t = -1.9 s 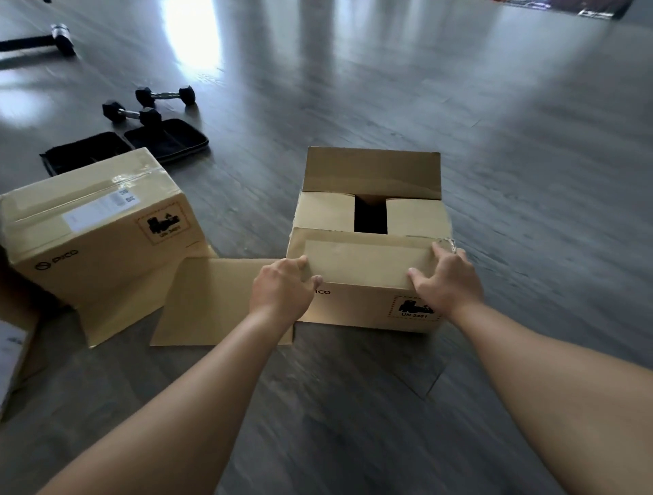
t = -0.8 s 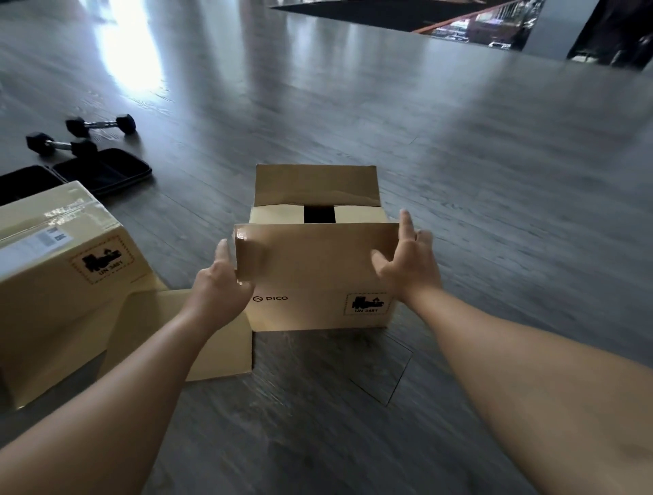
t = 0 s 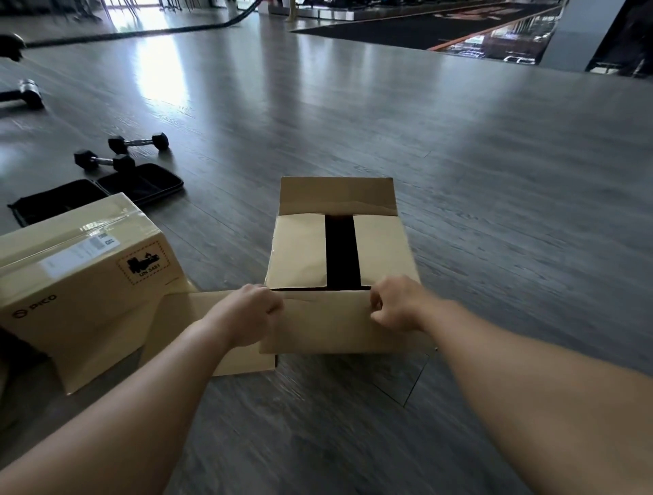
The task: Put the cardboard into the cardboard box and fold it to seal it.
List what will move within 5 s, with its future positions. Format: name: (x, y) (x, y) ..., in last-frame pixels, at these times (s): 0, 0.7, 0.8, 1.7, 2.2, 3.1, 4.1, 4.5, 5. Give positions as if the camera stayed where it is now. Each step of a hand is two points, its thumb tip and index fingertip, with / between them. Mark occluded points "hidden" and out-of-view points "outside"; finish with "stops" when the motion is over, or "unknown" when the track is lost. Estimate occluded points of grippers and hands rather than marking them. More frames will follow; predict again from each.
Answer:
brown PICO cardboard box: (342, 274) (347, 268) (348, 266) (340, 270) (359, 266) stops
flat cardboard sheet: (204, 332) (204, 332) (204, 332) (204, 332) (204, 332) (204, 332) (212, 335) (189, 314) (135, 274)
left hand: (265, 309)/(277, 320) (330, 296)/(327, 269) (321, 290)/(319, 264) (304, 303)/(265, 274) (308, 304)/(290, 264) (195, 340)/(195, 324) (164, 376)/(154, 365) (140, 355)/(126, 343) (76, 327)/(56, 311)
right hand: (375, 314)/(373, 310) (349, 284)/(368, 256) (350, 280)/(367, 245) (361, 286)/(398, 260) (392, 293)/(428, 270) (245, 322)/(240, 295) (250, 343)/(267, 328) (213, 353)/(243, 322) (183, 313)/(212, 283)

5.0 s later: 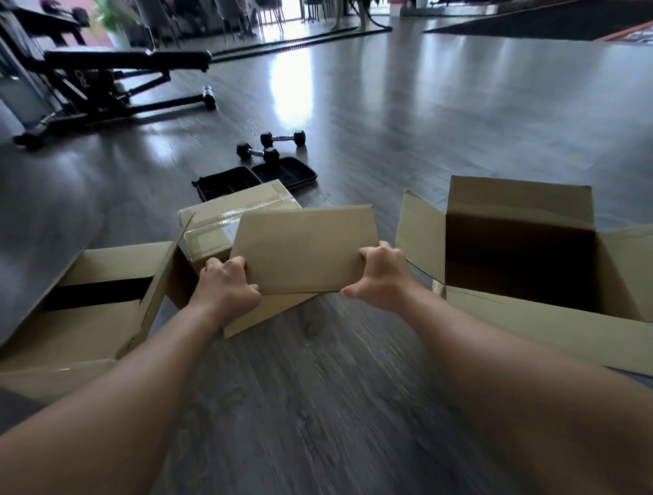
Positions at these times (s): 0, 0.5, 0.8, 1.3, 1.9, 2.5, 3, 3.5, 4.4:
brown PICO cardboard box: (525, 274) (525, 274) (525, 274) (525, 274) (525, 274) (525, 274) (482, 285) (483, 283) (480, 274)
flat cardboard sheet: (304, 250) (415, 233) (491, 249) (528, 265) (508, 264) (470, 279) (470, 279) hidden hidden
left hand: (256, 285)/(242, 270) (369, 262)/(352, 248) (440, 272)/(421, 257) (460, 317)/(465, 273) (430, 298)/(428, 277) (401, 296)/(390, 298) (396, 296)/(374, 277) (389, 294)/(410, 276) (393, 282)/(394, 289)
right hand: (338, 293)/(362, 271) (453, 286)/(475, 261) (529, 305)/(554, 276) (559, 315)/(593, 287) (520, 305)/(541, 307) (506, 294)/(524, 304) (544, 306)/(571, 316) (565, 316)/(561, 302) (567, 294)/(572, 283)

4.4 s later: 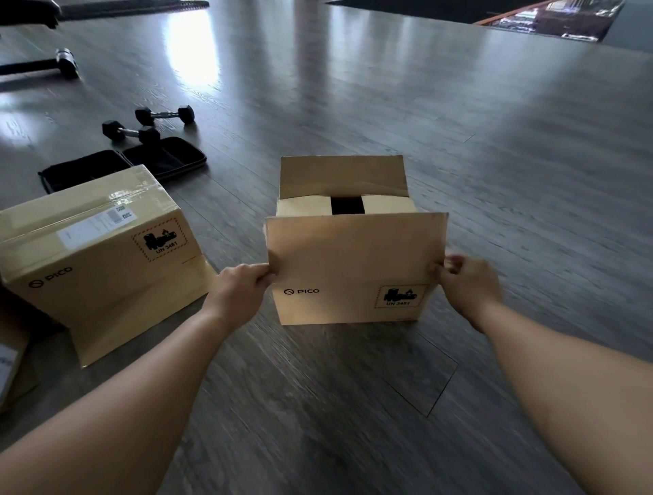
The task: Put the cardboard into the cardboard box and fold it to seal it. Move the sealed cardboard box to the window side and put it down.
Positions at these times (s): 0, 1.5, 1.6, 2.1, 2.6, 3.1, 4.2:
brown PICO cardboard box: (352, 255) (359, 282) (354, 288) (339, 289) (277, 286) outside hidden
left hand: (270, 274)/(273, 281) (299, 286)/(282, 285) (295, 284)/(278, 286) (294, 282)/(274, 256) (264, 273)/(245, 266) (141, 233)/(113, 225) unknown
right hand: (432, 264)/(438, 252) (422, 254)/(438, 224) (422, 258)/(428, 230) (392, 272)/(403, 250) (346, 267)/(361, 246) (247, 228)/(291, 187) unknown

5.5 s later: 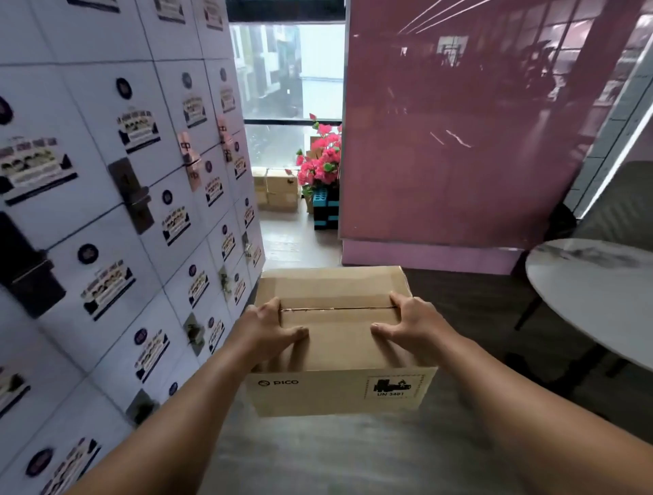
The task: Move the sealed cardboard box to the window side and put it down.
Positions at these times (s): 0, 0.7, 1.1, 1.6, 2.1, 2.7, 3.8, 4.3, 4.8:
brown PICO cardboard box: (339, 339) (329, 182) (306, 155) (299, 139) (280, 126) (265, 116) (252, 133) (250, 147) (251, 147)
left hand: (310, 324)/(287, 311) (313, 195)/(300, 193) (296, 166)/(286, 166) (289, 146)/(281, 147) (272, 131)/(265, 132) (259, 123)/(252, 124) (245, 142)/(241, 140) (243, 156)/(240, 154) (244, 157)/(241, 155)
right hand: (368, 321)/(384, 299) (341, 193)/(349, 190) (319, 167)/(325, 167) (307, 146)/(313, 147) (287, 131)/(291, 130) (273, 124)/(277, 123) (262, 143)/(265, 143) (259, 157)/(263, 156) (260, 157)/(264, 156)

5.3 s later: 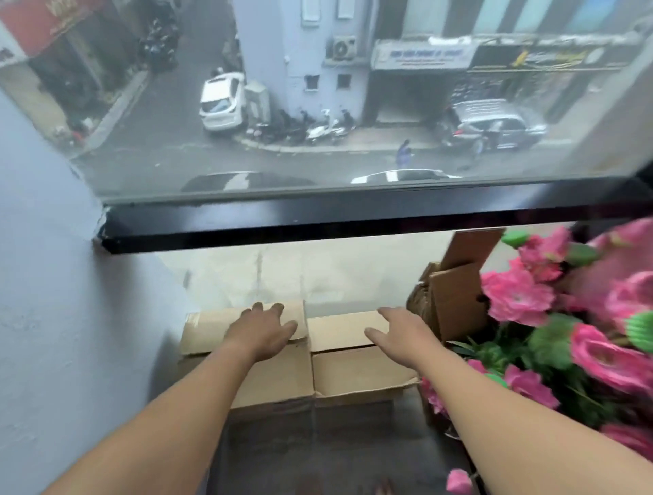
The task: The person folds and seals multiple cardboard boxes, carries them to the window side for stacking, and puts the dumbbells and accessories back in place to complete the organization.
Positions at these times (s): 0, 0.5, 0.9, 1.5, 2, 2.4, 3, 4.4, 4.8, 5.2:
left hand: (291, 321)/(279, 309) (541, 352)/(502, 325) outside unknown
right hand: (365, 328)/(379, 311) (651, 403)/outside outside unknown

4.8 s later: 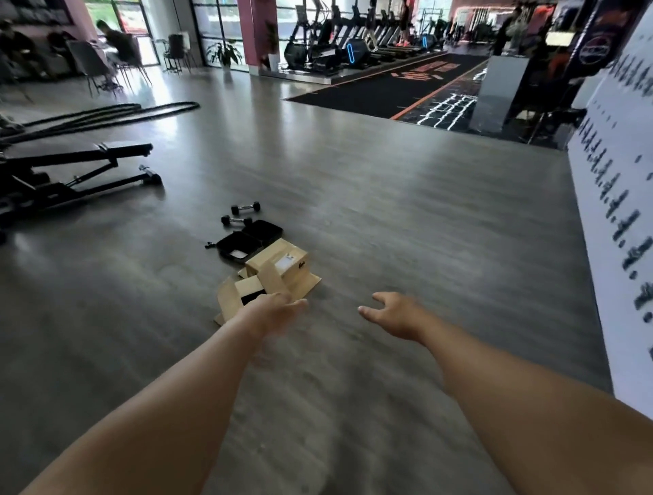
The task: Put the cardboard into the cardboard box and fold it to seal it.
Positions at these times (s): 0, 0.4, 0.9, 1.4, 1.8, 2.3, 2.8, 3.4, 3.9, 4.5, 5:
taped PICO cardboard box with white shipping label: (282, 265) (282, 265) (282, 265) (282, 265) (282, 265) (282, 265) (291, 243) (294, 233) (291, 225) (297, 244) (297, 235)
left hand: (305, 299)/(293, 308) (308, 225)/(299, 237) (306, 198)/(296, 208) (279, 217)/(273, 227) (268, 252)/(259, 258) (264, 263)/(256, 271) (275, 243)/(269, 249) (276, 225)/(271, 232) (279, 232)/(271, 233) (276, 241)/(274, 248) (277, 237)/(276, 240)
right hand: (355, 308)/(372, 295) (345, 221)/(355, 218) (323, 185)/(326, 186) (298, 202)/(300, 203) (290, 240)/(290, 238) (287, 251)/(290, 248) (299, 234)/(303, 229) (305, 229)/(306, 211) (306, 222)/(309, 213) (305, 231)/(311, 228) (309, 227)/(311, 222)

